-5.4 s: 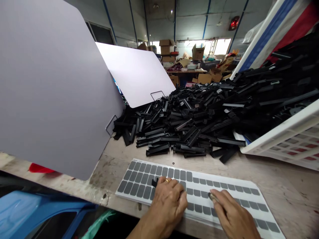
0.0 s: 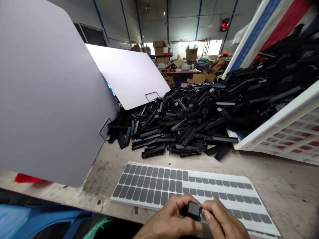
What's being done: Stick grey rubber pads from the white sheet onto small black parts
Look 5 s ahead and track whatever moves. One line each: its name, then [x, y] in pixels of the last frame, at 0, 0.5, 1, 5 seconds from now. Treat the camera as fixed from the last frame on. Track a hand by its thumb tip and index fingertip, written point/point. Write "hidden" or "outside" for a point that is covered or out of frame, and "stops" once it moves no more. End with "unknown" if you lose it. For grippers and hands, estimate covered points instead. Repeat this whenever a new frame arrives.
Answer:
black plastic part: [192, 210] [193, 209] [152, 174] hidden
black plastic part: [154, 153] [154, 153] [154, 153] [190, 216]
left hand: [201, 231]/[201, 218] [201, 219]/[201, 215] [179, 190]/[181, 196] [196, 238]/[197, 222]

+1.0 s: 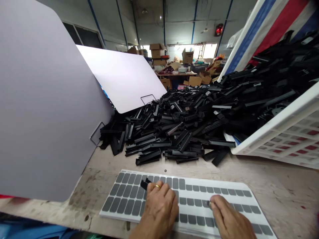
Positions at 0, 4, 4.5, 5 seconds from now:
small metal blade tool: [210, 203] hidden hidden [192, 226]
black plastic part: [149, 160] [187, 236] [185, 238] [145, 205]
left hand: [176, 201]/[178, 208] outside outside [180, 217]/[179, 229]

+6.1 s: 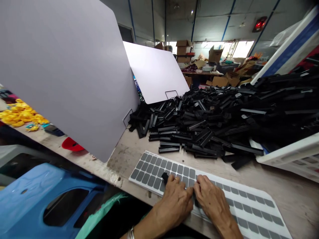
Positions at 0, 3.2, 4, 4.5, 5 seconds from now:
black plastic part: [169, 149] [200, 217] [199, 213] [199, 210] [162, 175]
left hand: [190, 198]/[192, 189] outside/[210, 233] outside/[209, 228] [218, 235]/[207, 224] [192, 191]/[192, 200]

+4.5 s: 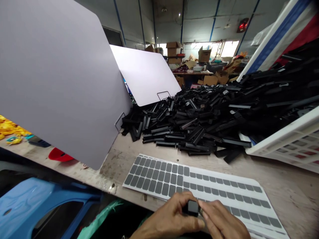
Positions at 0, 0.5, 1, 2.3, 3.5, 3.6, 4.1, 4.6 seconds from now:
small metal blade tool: hidden hidden hidden hidden [206, 191] [206, 191] [210, 192] [215, 194]
black plastic part: [192, 208] [156, 178] [163, 173] [163, 173] hidden hidden hidden hidden
grey rubber pad: hidden hidden hidden hidden [200, 188] [200, 189] [204, 189] [209, 190]
left hand: [209, 230]/[200, 221] [185, 190]/[186, 199] [187, 186]/[188, 177] [186, 185]/[190, 175] unknown

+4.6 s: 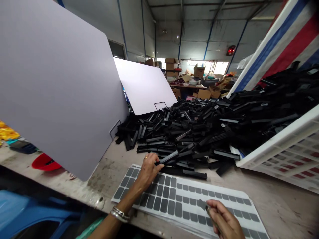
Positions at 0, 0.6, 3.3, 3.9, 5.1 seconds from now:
small metal blade tool: [207, 208] [199, 233] [189, 230] [185, 212] [187, 223]
black plastic part: [167, 159] [186, 220] [152, 206] [149, 206] hidden
grey rubber pad: [202, 204] [194, 218] hidden hidden hidden
left hand: [162, 164]/[158, 164] outside/[195, 222] [178, 220]/[177, 236] [175, 232]/[180, 216] [165, 180]/[166, 182]
right hand: [206, 206]/[205, 201] [203, 228]/[190, 206] [203, 233]/[192, 222] [191, 210]/[186, 217] [188, 221]/[187, 228]

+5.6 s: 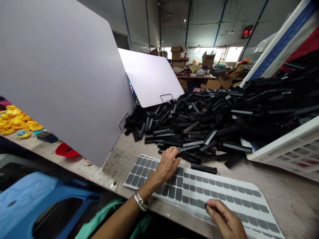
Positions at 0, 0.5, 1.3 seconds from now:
small metal blade tool: [207, 207] [200, 218] [211, 224]
black plastic part: [188, 158] [192, 194] [198, 203]
grey rubber pad: [201, 204] [193, 216] hidden
left hand: [179, 159]/[181, 157] [195, 194]/[197, 191] [199, 210]/[206, 194]
right hand: [207, 207]/[204, 208] [203, 214]/[200, 192] [204, 208]/[197, 191]

